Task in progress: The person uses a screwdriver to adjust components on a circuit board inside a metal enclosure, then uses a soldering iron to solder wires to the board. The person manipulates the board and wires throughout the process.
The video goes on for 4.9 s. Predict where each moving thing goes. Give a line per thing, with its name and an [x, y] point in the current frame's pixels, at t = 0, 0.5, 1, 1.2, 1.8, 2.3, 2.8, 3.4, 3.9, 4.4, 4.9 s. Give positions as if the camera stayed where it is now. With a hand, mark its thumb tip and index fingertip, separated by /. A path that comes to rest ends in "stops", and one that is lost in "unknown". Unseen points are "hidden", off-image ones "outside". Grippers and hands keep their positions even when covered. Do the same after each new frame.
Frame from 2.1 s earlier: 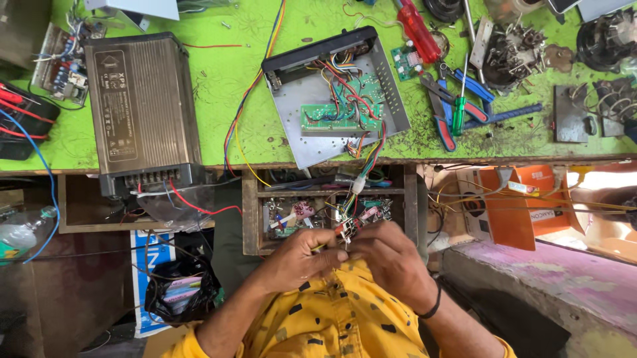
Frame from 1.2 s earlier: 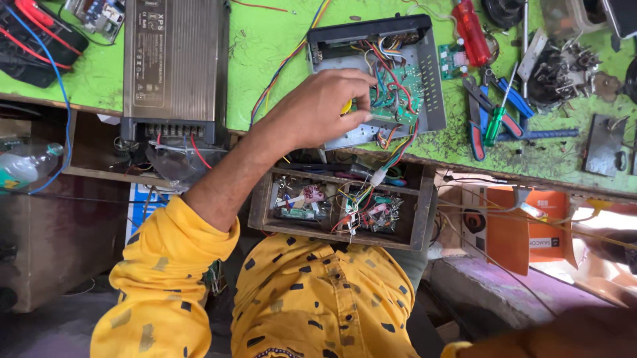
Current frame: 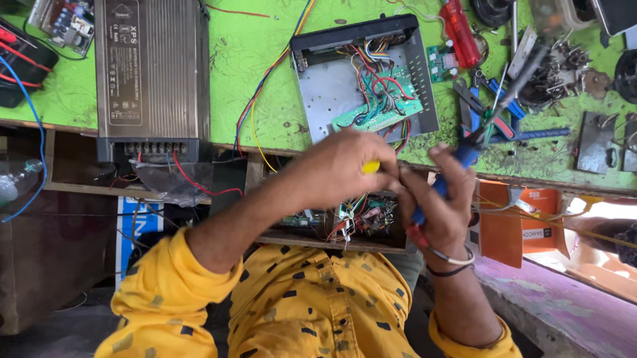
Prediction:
blue-handled soldering iron: [468, 151] [514, 204] [503, 178] [498, 174] [500, 171] [499, 170] [509, 180] [502, 174] [500, 174] [497, 174] [490, 178]
long green circuit board: [377, 114] [379, 106] [367, 95] stops
small yellow solder wire spool: [370, 167] [345, 125] hidden hidden hidden hidden hidden hidden hidden hidden hidden
left hand: [392, 184]/[384, 175] [361, 128]/[358, 126] [364, 112]/[363, 117] [363, 107]/[362, 118] [357, 105]/[358, 116] [356, 106]/[360, 117] [363, 105]/[362, 116] [361, 108]/[364, 116] [362, 109]/[364, 115] [363, 108]/[364, 116] [367, 111]/[365, 117]
right hand: [400, 188]/[410, 171] [513, 229]/[539, 215] [531, 194]/[550, 181] [521, 191]/[538, 178] [533, 185]/[536, 175] [531, 187]/[539, 174] [540, 196]/[557, 183] [535, 192]/[552, 176] [531, 191]/[548, 176] [526, 191]/[547, 178] [505, 196]/[526, 188]

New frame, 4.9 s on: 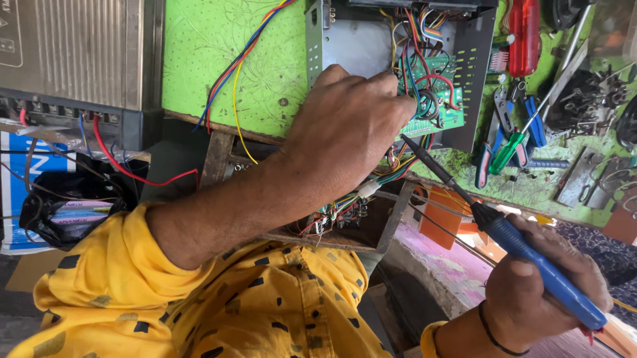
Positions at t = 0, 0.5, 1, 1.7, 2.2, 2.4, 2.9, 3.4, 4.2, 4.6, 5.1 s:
blue-handled soldering iron: [503, 231] [497, 261] [498, 249] [522, 229] [515, 221] [516, 222] [516, 220] [516, 221] [524, 228] [519, 222] [520, 221]
small yellow solder wire spool: hidden [405, 266] [394, 254] [371, 130] [374, 131] [373, 132] hidden hidden hidden hidden hidden
left hand: [391, 121]/[386, 128] [442, 301]/[433, 283] [416, 287]/[407, 268] [387, 129]/[378, 125] [386, 128]/[376, 126] [385, 127]/[374, 127] [385, 124]/[376, 123] [387, 126]/[377, 123] [388, 120]/[380, 121] stops
right hand: [525, 268]/[532, 247] [462, 290]/[489, 291] [464, 285]/[479, 282] [551, 266]/[577, 253] [544, 254]/[569, 239] [544, 253]/[567, 239] [547, 247]/[568, 234] [546, 250]/[563, 235] [555, 264]/[575, 246] [547, 255]/[567, 239] [551, 254]/[568, 236]

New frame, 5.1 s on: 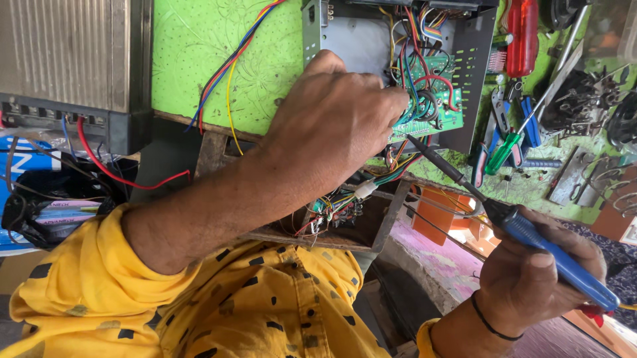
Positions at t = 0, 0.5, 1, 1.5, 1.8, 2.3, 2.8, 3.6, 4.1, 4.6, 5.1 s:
blue-handled soldering iron: [515, 223] [514, 222] [518, 231] [516, 223] [516, 222] [514, 224] [515, 226] [513, 227] [523, 235] [516, 225] [516, 224]
left hand: [387, 120]/[380, 124] [389, 121]/[381, 125] [392, 120]/[384, 123] [391, 119]/[383, 125] [392, 122]/[382, 127] [394, 122]/[385, 124] [396, 124]/[389, 121] [396, 127]/[390, 123] [400, 125]/[392, 122] [400, 121]/[392, 125] [402, 127]/[391, 126]
right hand: [544, 257]/[561, 238] [543, 256]/[568, 241] [546, 265]/[567, 250] [544, 260]/[566, 243] [542, 259]/[566, 241] [539, 261]/[565, 244] [542, 263]/[569, 249] [535, 262]/[564, 249] [555, 270]/[576, 254] [543, 265]/[571, 247] [541, 267]/[570, 246]

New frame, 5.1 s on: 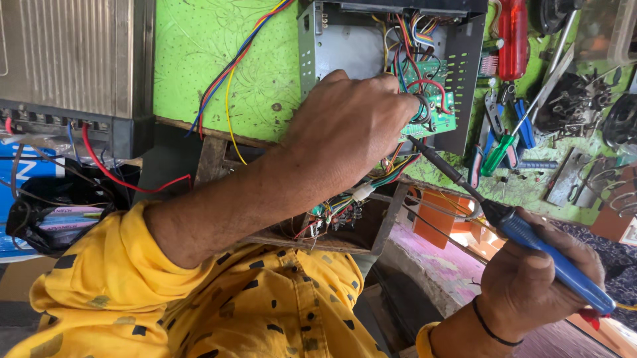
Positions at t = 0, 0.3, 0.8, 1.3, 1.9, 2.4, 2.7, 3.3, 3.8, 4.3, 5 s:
blue-handled soldering iron: [512, 225] [527, 236] [529, 237] [510, 229] [511, 226] [512, 226] [516, 232] [514, 224] stops
left hand: [396, 130]/[385, 129] [409, 119]/[397, 110] [394, 128]/[384, 127] [393, 131]/[386, 124] [395, 130]/[388, 124] [397, 129]/[390, 123] [399, 123]/[391, 123] [397, 116]/[392, 119] [399, 124]/[394, 122] [400, 125]/[397, 120] [402, 131]/[397, 119]
right hand: [536, 267]/[566, 246] [558, 279]/[578, 257] [558, 281]/[577, 257] [539, 267]/[559, 249] [540, 265]/[562, 246] [535, 264]/[565, 246] [549, 268]/[573, 250] [545, 263]/[566, 244] [542, 268]/[570, 251] [545, 267]/[569, 250] [545, 265]/[564, 245]

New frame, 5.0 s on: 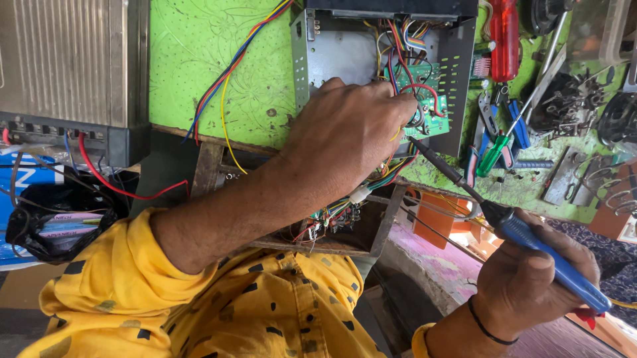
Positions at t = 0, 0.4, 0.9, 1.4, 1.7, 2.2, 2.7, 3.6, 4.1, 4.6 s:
blue-handled soldering iron: [511, 226] [512, 225] [509, 226] [512, 228] [511, 226] [511, 227] [526, 232] [510, 226] [512, 234] [512, 227]
right hand: [540, 265]/[559, 245] [544, 260]/[559, 243] [541, 264]/[559, 244] [543, 268]/[563, 249] [544, 266]/[563, 244] [537, 261]/[558, 245] [555, 272]/[570, 251] [540, 264]/[557, 244] stops

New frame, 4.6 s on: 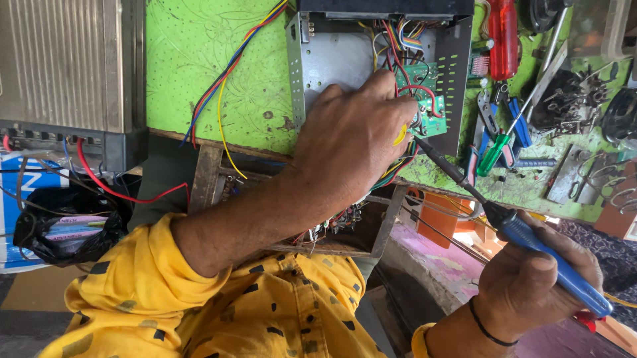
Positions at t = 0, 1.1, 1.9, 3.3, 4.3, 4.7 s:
blue-handled soldering iron: [513, 227] [555, 252] [525, 291] [478, 292] [509, 303] [491, 274]
small yellow solder wire spool: [400, 135] [391, 144] [347, 253] hidden [492, 99] [319, 139]
left hand: [406, 136]/[396, 127] [404, 141]/[387, 125] [379, 254]/[371, 232] [529, 21]/[525, 23] [501, 131]/[489, 111] [332, 153]/[322, 151]
right hand: [544, 268]/[566, 249] [583, 301]/[589, 270] [516, 297]/[533, 295] [475, 317]/[474, 294] [516, 315]/[518, 290] [515, 325]/[541, 295]

